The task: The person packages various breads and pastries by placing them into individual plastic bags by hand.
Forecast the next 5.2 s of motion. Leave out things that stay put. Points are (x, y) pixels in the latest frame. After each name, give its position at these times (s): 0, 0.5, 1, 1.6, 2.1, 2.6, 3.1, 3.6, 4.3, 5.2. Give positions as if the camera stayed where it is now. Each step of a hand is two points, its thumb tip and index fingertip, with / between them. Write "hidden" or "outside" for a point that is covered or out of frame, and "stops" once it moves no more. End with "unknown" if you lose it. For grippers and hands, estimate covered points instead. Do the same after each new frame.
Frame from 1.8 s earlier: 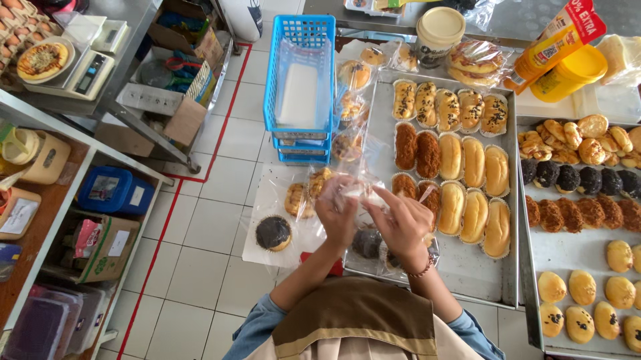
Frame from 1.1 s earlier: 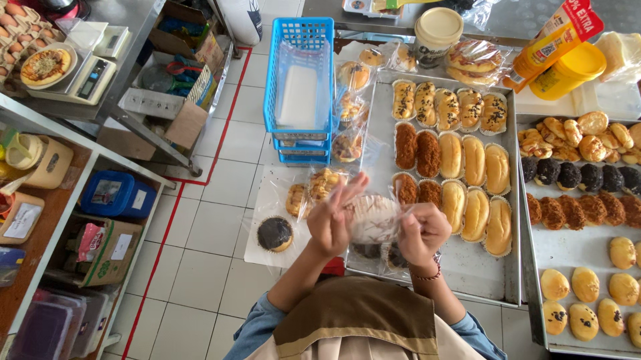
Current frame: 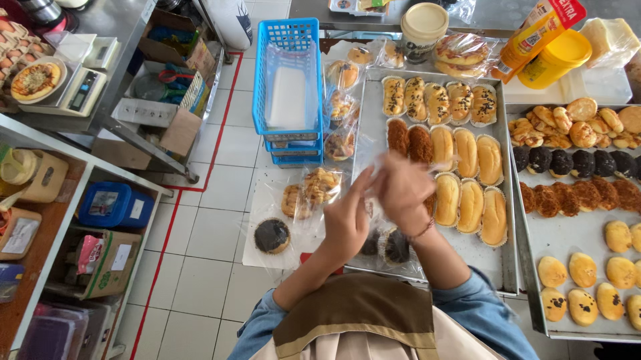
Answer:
bagged chocolate-topped bun: (367, 208) (346, 195) (358, 202) (373, 210) (384, 193) (366, 177) (367, 183) (392, 201) (470, 249) (451, 248)
left hand: (361, 192)/(368, 166) (344, 182)/(344, 177) (370, 172)/(358, 153) (341, 170)/(362, 175) (344, 176)/(356, 180) (324, 200)/(337, 210) (327, 191)/(341, 173) (355, 196)/(366, 187) (465, 266)/(488, 243) (419, 248)/(444, 263)
right hand: (379, 159)/(377, 153) (527, 146)/(520, 159) (366, 185)/(367, 175) (418, 189)/(396, 188) (414, 171)/(410, 176) (406, 198)/(404, 204) (416, 206)/(413, 221) (429, 213)/(438, 209) (518, 241)/(490, 230) (496, 215)/(484, 218)

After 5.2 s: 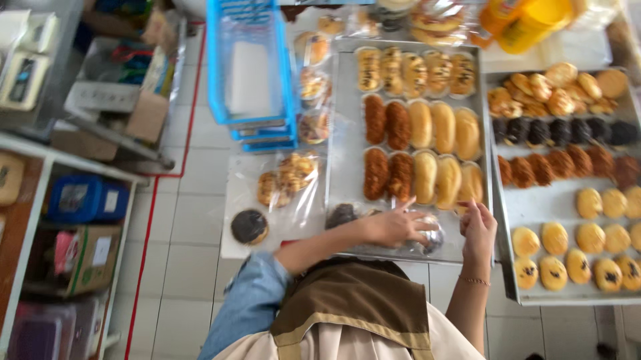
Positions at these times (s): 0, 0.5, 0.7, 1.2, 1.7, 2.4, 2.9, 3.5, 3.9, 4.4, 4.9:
bagged chocolate-topped bun: (249, 227) (249, 227) (249, 227) (234, 235) (246, 239) (245, 254) (256, 254) (225, 239) (234, 247) (246, 256) (244, 269)
left hand: (397, 236)/(421, 249) (232, 251)/(229, 228) (240, 267)/(231, 248) (220, 249)/(217, 250) (208, 263)/(204, 255) (213, 253)/(219, 236) (248, 245)/(230, 223) (222, 223)/(216, 215) (236, 213)/(208, 204) (197, 248)/(229, 219) (224, 254)/(222, 231)
right hand: (473, 201)/(461, 204) (288, 233)/(292, 227) (284, 267)/(295, 242) (249, 226)/(256, 230) (261, 228)/(257, 219) (296, 199)/(302, 187) (246, 221)/(239, 211) (392, 138)/(386, 156) (260, 222)/(257, 214) (274, 220)/(262, 220) (276, 226)/(267, 225)

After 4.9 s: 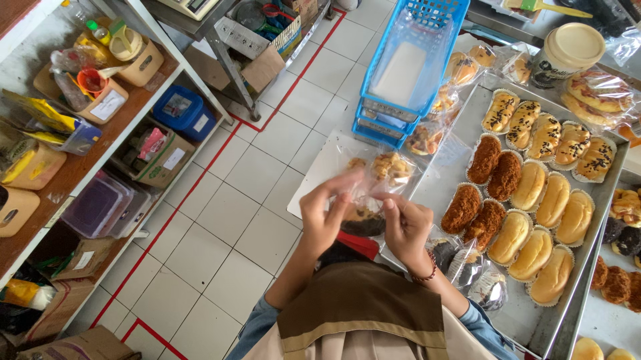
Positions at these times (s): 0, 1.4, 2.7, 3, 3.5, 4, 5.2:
bagged chocolate-topped bun: (362, 215) (346, 179) (552, 315) (526, 314) (520, 313) stops
left hand: (346, 195)/(344, 177) (307, 192)/(323, 178) (560, 312)/(563, 306) (521, 317)/(534, 294) (338, 176)/(343, 176) (338, 266)/(335, 250) (342, 267)/(338, 261)
right hand: (388, 197)/(377, 193) (377, 194)/(380, 211) outside (582, 345)/(589, 339) (436, 217)/(428, 199) (321, 283)/(321, 287) (337, 285)/(338, 282)

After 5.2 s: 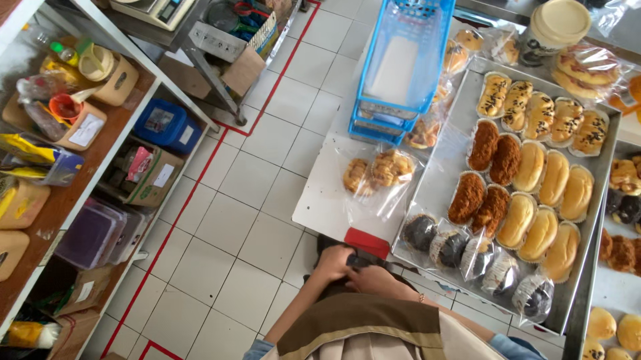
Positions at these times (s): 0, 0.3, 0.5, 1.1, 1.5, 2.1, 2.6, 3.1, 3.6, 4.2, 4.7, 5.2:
blue plastic basket with plain bags: (403, 52) (403, 52) (403, 52) (403, 52) (402, 45) (292, 159) (335, 186) (332, 191) stops
blue plastic basket with printed bags: (382, 120) (382, 120) (382, 120) (382, 120) (382, 120) (382, 120) (382, 120) (382, 120) (411, 45) (486, 38) (484, 44) (401, 51)
stack of clear plastic bags: hidden hidden hidden hidden hidden hidden hidden hidden hidden (384, 92) (392, 81) (273, 101)
left hand: (354, 267)/(350, 261) (350, 274)/(355, 258) (346, 263)/(348, 250) (396, 108)/(397, 93) (368, 63)/(352, 60) (258, 186)/(250, 201) (307, 204)/(300, 209) (329, 159)/(326, 152) (366, 125)/(363, 126) (375, 107)/(362, 102) (383, 100)/(382, 86) (277, 126)/(266, 122)
right hand: (351, 285)/(352, 282) (354, 288)/(343, 281) (389, 254)/(376, 240) (481, 230)/(480, 213) (465, 209)/(461, 197) (415, 174)/(415, 162) (415, 174)/(412, 162) (373, 120)/(385, 108) (442, 70)/(441, 73) (513, 82)/(509, 87) (507, 88)/(504, 100) (425, 80)/(427, 79)

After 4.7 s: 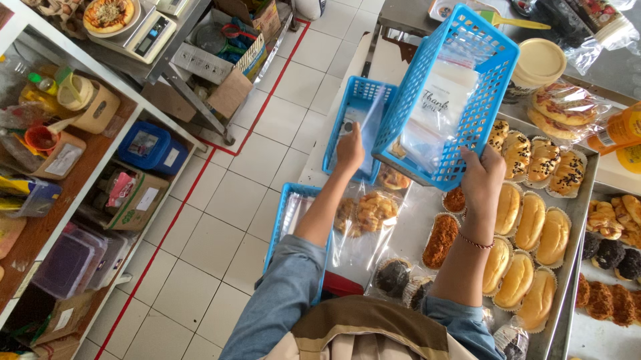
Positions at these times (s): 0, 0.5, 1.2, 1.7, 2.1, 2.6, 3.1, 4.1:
blue plastic basket with printed bags: (447, 100) (370, 96) (367, 99) (364, 108) stops
stack of clear plastic bags: (367, 120) (240, 147) (302, 196) (314, 198) (298, 257) (292, 269) (297, 271) (297, 271)
clear plastic bag: hidden hidden hidden hidden hidden hidden (346, 256) (393, 287)
left hand: (356, 140)/(355, 126) (243, 175)/(233, 170) (285, 211)/(280, 200) (298, 218)/(292, 207) (291, 265)/(277, 255) (266, 291)/(264, 275) (335, 258)/(343, 248) (387, 283)/(394, 274)
right hand: (467, 149)/(464, 160) (394, 128)/(397, 125) (385, 123)/(399, 116) (337, 209)/(334, 199) (325, 264)/(321, 246) (333, 275)/(334, 252) (358, 253)/(356, 249) (386, 311)/(376, 301)

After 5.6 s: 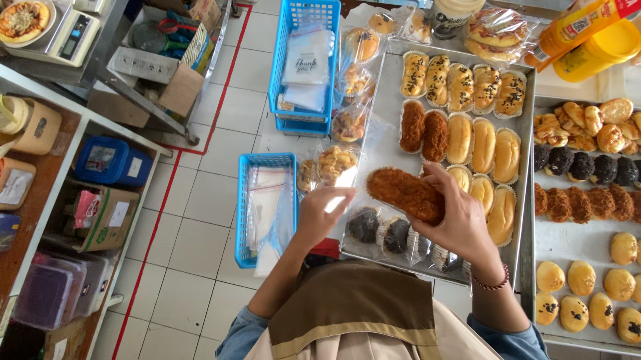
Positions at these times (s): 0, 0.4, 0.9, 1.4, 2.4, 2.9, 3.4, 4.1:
clear plastic bag: (335, 198) (347, 202) (321, 213) (320, 166) (387, 211) (379, 201) hidden hidden
oblong brown floss bun: (405, 195) (388, 215) (390, 225) (354, 195) (385, 212) (377, 202) (387, 195) (387, 195)
clear plastic bag: hidden hidden hidden hidden hidden (278, 231) (344, 209) (365, 196)
left hand: (350, 199)/(353, 193) (358, 201)/(362, 199) (381, 232)/(375, 211) (323, 160)/(331, 154) (281, 206)/(274, 207) (277, 207)/(273, 213) (328, 216)/(340, 214) (344, 206)/(342, 202)
right hand: (412, 217)/(429, 161) (394, 234)/(392, 177) (380, 243)/(381, 197) (360, 237)/(379, 179) (415, 202)/(411, 206) (374, 225)/(370, 215) (352, 202)/(355, 182) (361, 207)/(368, 180)

